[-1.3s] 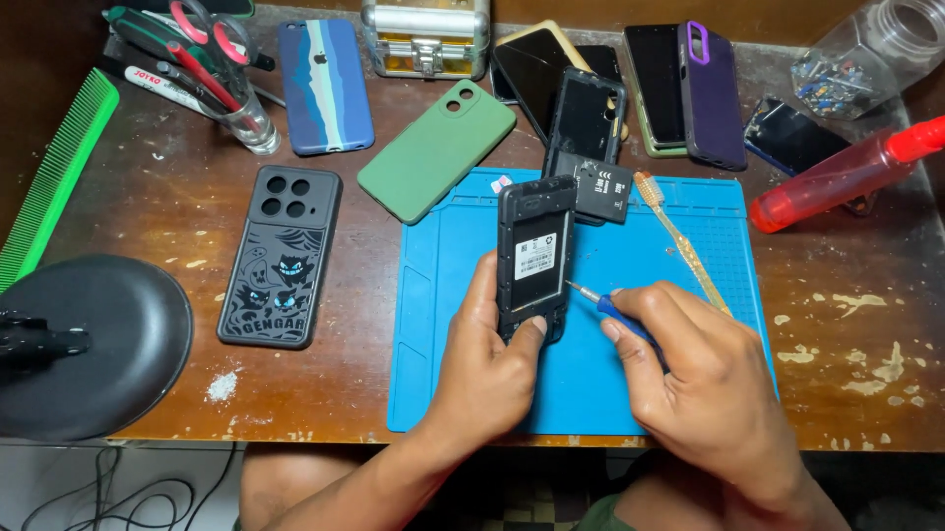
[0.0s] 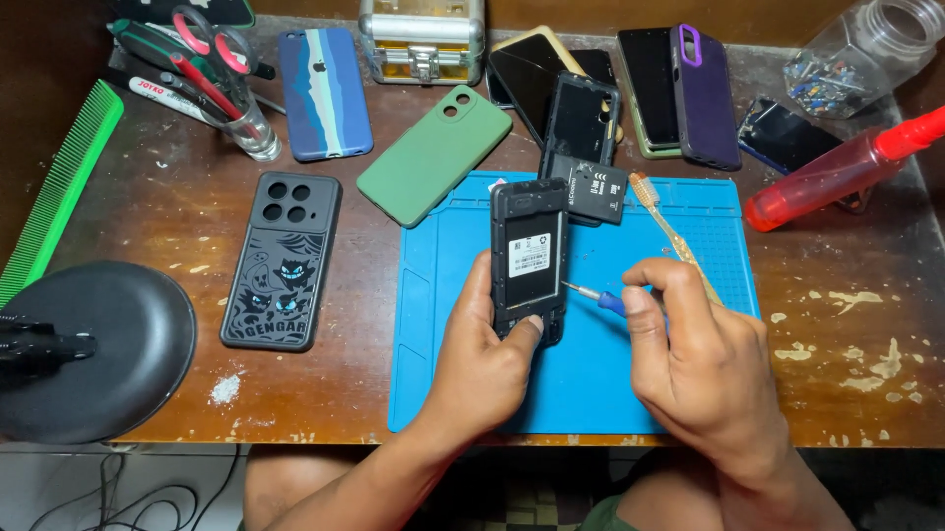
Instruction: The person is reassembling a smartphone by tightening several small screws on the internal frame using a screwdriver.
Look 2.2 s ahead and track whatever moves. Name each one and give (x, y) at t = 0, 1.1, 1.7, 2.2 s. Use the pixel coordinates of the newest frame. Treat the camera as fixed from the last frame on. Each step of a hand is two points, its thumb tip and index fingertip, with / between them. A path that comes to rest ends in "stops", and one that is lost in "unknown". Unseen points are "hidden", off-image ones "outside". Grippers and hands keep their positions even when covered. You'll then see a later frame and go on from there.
right hand: (638, 297)/(636, 278) (602, 313)/(620, 284) (613, 314)/(633, 284) (618, 311)/(620, 286)

